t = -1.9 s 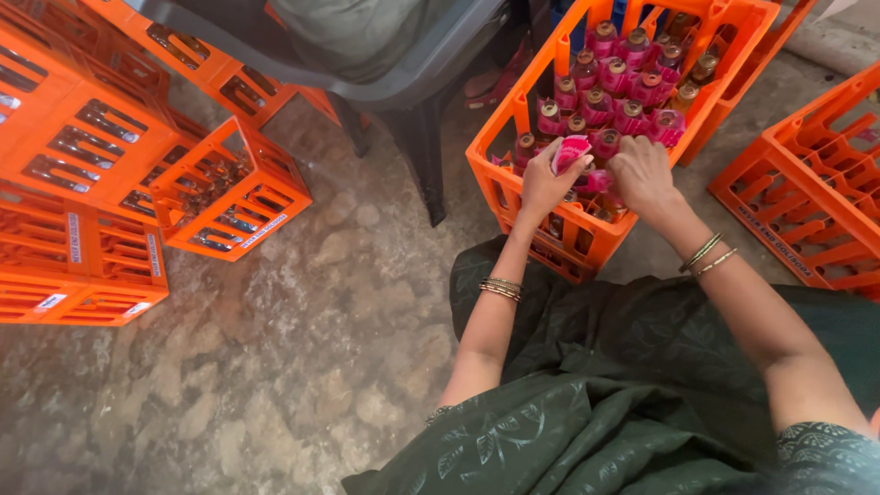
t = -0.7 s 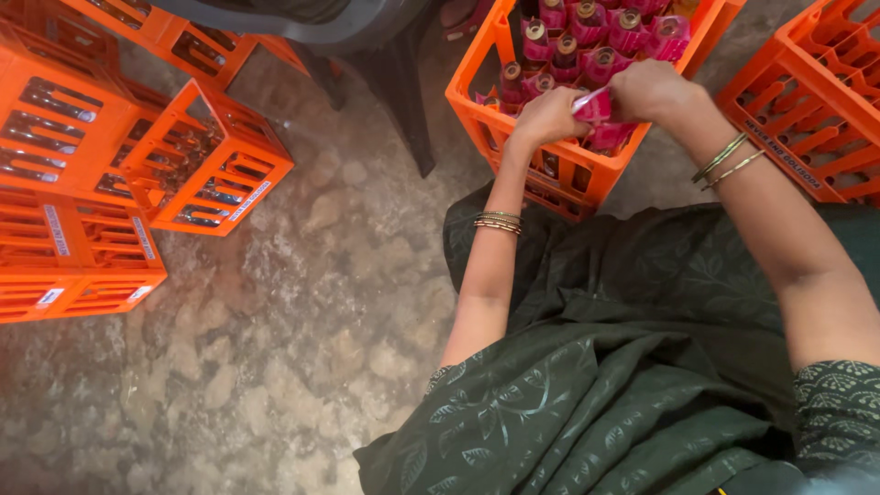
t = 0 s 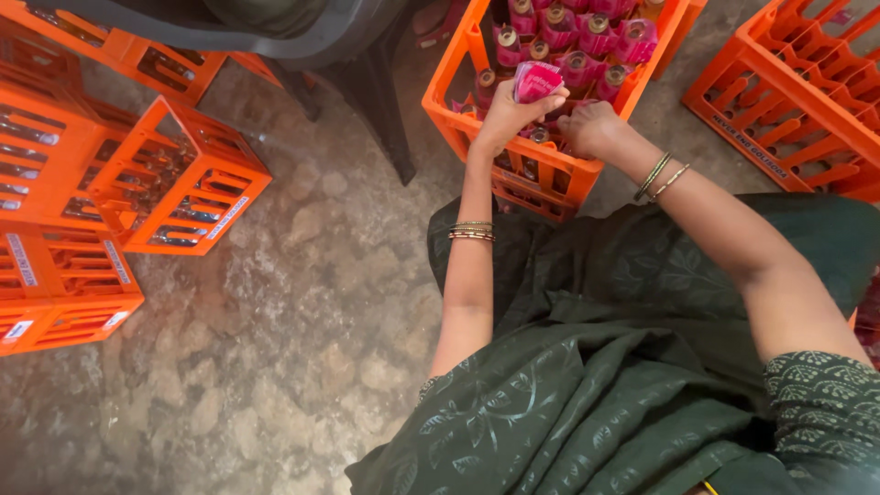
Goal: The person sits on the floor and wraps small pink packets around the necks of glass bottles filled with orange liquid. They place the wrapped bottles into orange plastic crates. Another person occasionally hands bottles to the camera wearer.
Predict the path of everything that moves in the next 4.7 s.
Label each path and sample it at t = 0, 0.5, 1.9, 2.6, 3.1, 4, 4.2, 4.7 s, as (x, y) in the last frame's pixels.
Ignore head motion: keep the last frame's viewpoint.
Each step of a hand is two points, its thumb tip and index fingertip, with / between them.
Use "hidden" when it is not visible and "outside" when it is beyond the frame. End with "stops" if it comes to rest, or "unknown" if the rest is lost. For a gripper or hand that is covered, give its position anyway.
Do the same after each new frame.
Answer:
stack of pink label sleeves: (536, 81) (506, 64) (522, 73) (520, 92) (524, 131) (546, 109) (518, 65) (456, 132)
orange crate of bottles: (553, 76) (553, 76) (621, 111) outside outside outside outside outside
left hand: (563, 97)/(564, 85) (525, 63)/(537, 66) (527, 74)/(518, 49) (517, 98)/(518, 81) (527, 138)/(515, 119) (537, 124)/(530, 101) (517, 72)/(502, 55) (440, 119)/(463, 125)
right hand: (577, 142)/(573, 133) (581, 175)/(573, 157) (824, 154)/outside outside outside outside outside outside

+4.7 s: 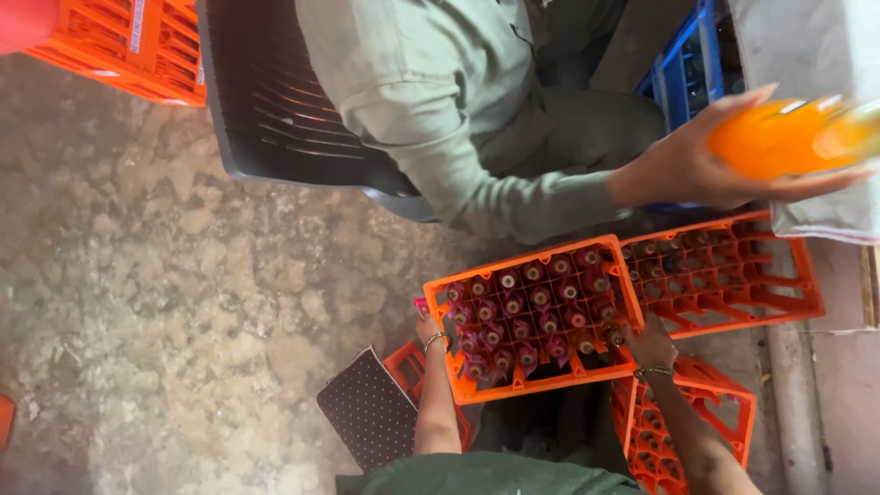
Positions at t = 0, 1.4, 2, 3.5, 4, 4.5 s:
stack of pink label sleeves: (421, 307) (391, 327) stops
left hand: (419, 295)/(432, 302) (395, 328)/(394, 336) stops
right hand: (619, 313)/(648, 299) (608, 293)/(628, 307) (610, 292)/(637, 289) (625, 327)/(612, 292) (625, 330)/(613, 295) (617, 316)/(621, 292)

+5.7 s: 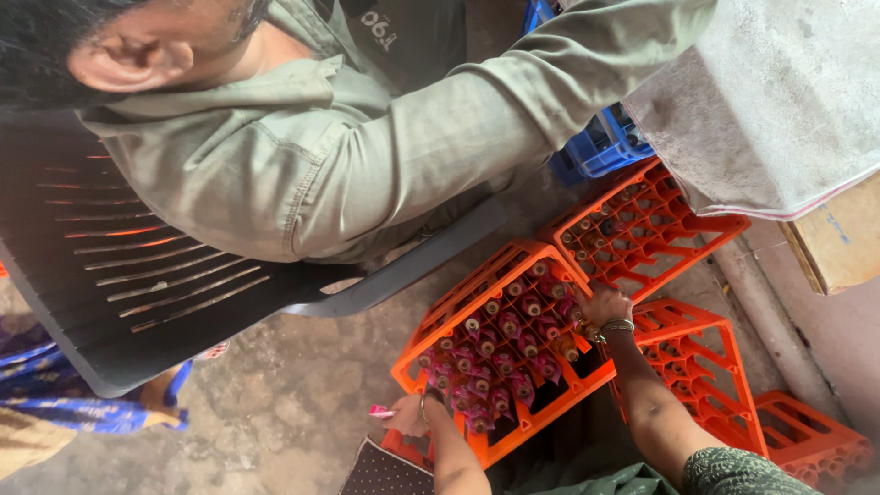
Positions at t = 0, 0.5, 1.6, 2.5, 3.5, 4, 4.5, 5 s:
stack of pink label sleeves: (381, 411) (381, 411) (382, 409) (380, 409) (382, 408) (385, 404) (387, 391) (397, 385)
left hand: (388, 411)/(389, 417) (388, 411)/(390, 417) (389, 409)/(393, 414) (387, 407)/(392, 412) (388, 408)/(393, 412) (389, 404)/(394, 406) (385, 392)/(397, 394) (392, 381)/(406, 384)
right hand: (572, 286)/(592, 275) (585, 299)/(580, 280) (573, 283)/(597, 279) (573, 285)/(596, 276) (574, 283)/(593, 270) (572, 279)/(592, 278) (562, 286)/(570, 278) (576, 294)/(568, 280)

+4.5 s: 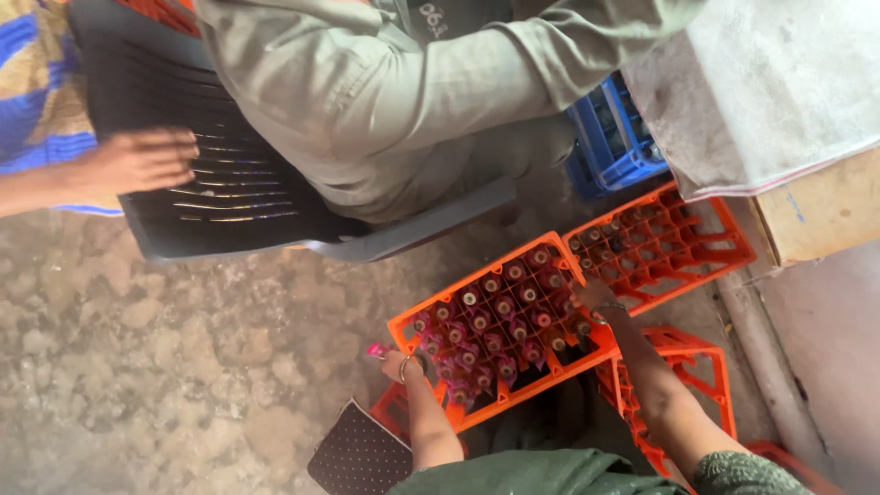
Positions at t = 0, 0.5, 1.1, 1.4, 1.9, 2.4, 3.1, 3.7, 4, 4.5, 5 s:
stack of pink label sleeves: (377, 352) (388, 348) (397, 355) (397, 355) (393, 355) (392, 355) (392, 354) (392, 352) (392, 349) (378, 375) (359, 397)
left hand: (375, 352)/(385, 358) (383, 343)/(396, 349) (392, 347)/(407, 354) (393, 347)/(408, 355) (390, 349)/(405, 360) (382, 351)/(398, 362) (380, 351)/(397, 365) (382, 347)/(399, 365) (386, 339)/(400, 362) (379, 362)/(394, 357) (358, 385)/(377, 384)
right hand: (557, 282)/(567, 279) (570, 293)/(565, 281) (572, 294)/(573, 285) (571, 291)/(561, 272) (575, 293)/(561, 277) (582, 294)/(561, 276) (574, 293)/(560, 275) (581, 295)/(563, 277) (570, 294)/(571, 270) (598, 317)/(602, 292) (587, 330)/(610, 288)

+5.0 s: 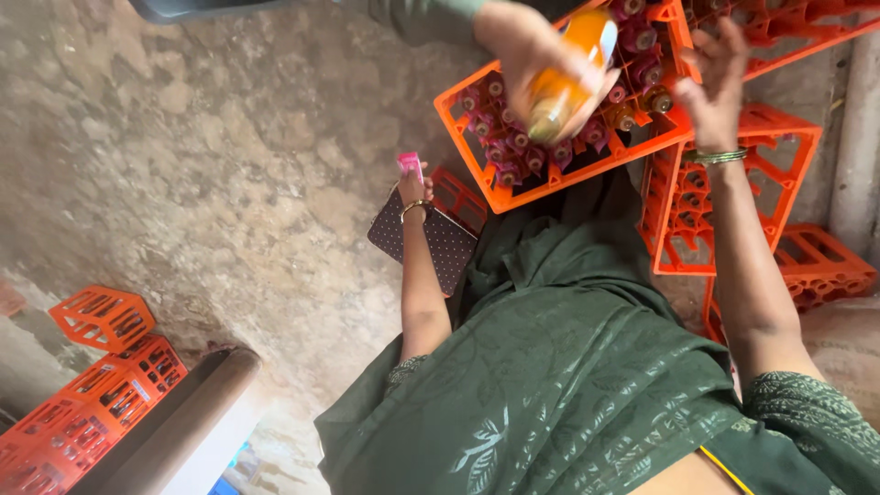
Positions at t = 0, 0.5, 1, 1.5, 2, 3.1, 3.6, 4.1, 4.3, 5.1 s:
stack of pink label sleeves: (410, 165) (447, 160) (554, 172) (625, 188) (706, 203) (509, 257) (508, 257) (454, 228) (489, 193) (527, 164)
glass bottle of orange drink: (573, 69) (562, 107) (551, 217) (594, 238) (690, 255) (651, 166) hidden hidden hidden hidden
left hand: (409, 154)/(426, 153) (449, 149)/(469, 150) (553, 181)/(566, 187) (627, 195)/(636, 204) (720, 196)/(714, 205) (500, 256)/(510, 249) (505, 256)/(506, 250) (462, 225)/(462, 224) (500, 193)/(497, 187) (549, 170)/(550, 156)
right hand: (672, 87)/(721, 29) (563, 96)/(579, 61) (544, 231)/(576, 198) (614, 260)/(659, 237) (701, 269)/(732, 260) (655, 150)/(670, 153) (654, 148)/(664, 148) (709, 158)/(701, 151) (632, 170)/(628, 159) (570, 185)/(568, 180)

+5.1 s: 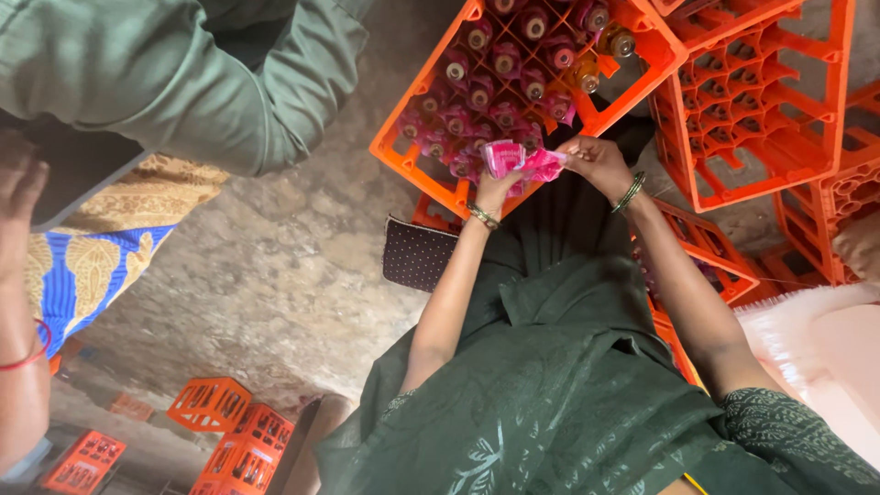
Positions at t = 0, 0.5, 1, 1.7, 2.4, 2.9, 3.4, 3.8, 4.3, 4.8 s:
stack of pink label sleeves: (502, 158) (539, 143) (559, 76) (551, 89) (575, 73) (561, 84) (559, 80) (547, 76) stops
pink label sleeve: (543, 165) (579, 148) (592, 89) (595, 85) (594, 83) (595, 87) hidden hidden hidden hidden
left hand: (529, 157)/(525, 138) (568, 145)/(566, 145) (595, 50)/(571, 67) (578, 62)/(574, 72) (578, 74)/(560, 56) (574, 69)/(566, 71) (598, 71)/(593, 69) (577, 65)/(568, 61) (588, 67)/(571, 59) (585, 67)/(576, 82)
right hand: (561, 160)/(557, 155) (586, 136)/(584, 135) (601, 86)/(602, 83) (609, 82)/(609, 74) (612, 95)/(609, 78) (628, 84)/(641, 57) (612, 66)/(618, 64) (629, 60)/(631, 52) (611, 71)/(620, 57) (607, 82)/(613, 80)

